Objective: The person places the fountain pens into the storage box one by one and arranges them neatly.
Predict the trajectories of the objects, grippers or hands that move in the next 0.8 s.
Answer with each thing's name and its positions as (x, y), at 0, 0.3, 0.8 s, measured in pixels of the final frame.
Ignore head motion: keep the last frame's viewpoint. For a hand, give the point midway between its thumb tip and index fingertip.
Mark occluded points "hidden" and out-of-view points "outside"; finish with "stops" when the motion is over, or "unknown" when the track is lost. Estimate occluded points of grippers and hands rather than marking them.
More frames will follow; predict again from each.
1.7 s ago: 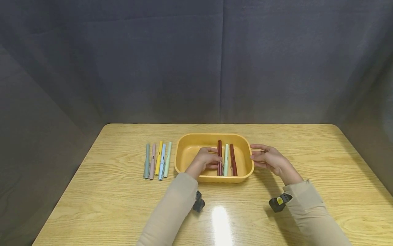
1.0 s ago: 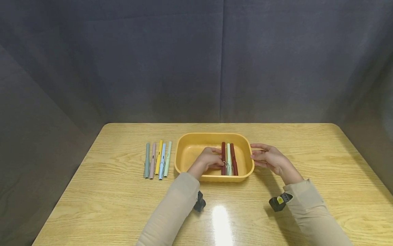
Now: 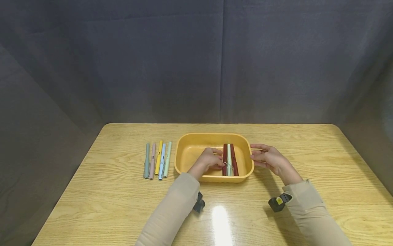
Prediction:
left hand: (223, 157) (222, 155) (215, 144)

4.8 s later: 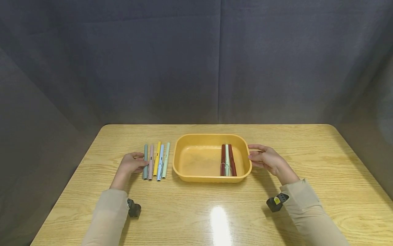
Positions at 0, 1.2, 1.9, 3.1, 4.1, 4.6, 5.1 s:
gray-green fountain pen: (146, 162) (144, 149) (160, 143) (193, 145) (209, 151) (213, 154) (216, 156)
left hand: (150, 157) (148, 145) (162, 140) (195, 142) (210, 151) (214, 153) (217, 158)

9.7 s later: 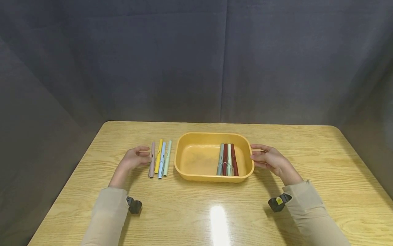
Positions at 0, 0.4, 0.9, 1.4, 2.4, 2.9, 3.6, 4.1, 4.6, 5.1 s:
pink fountain pen: (153, 160) (153, 160) (154, 159) (152, 159) (149, 147) (159, 140) (177, 141) (186, 142) (197, 146) (208, 150)
left hand: (154, 152) (154, 155) (157, 156) (155, 156) (154, 145) (162, 139) (180, 139) (188, 141) (198, 145) (209, 149)

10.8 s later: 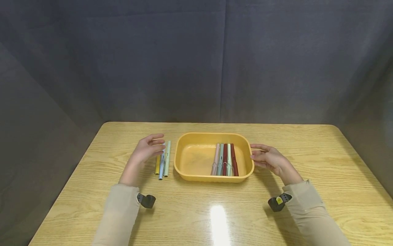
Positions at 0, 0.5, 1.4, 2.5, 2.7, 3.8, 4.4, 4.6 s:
yellow fountain pen: (158, 159) (158, 159) (158, 159) (160, 157) (162, 157) (156, 142) (165, 136) (174, 136)
left hand: (167, 140) (159, 145) (157, 154) (162, 156) (164, 157) (159, 144) (168, 138) (177, 139)

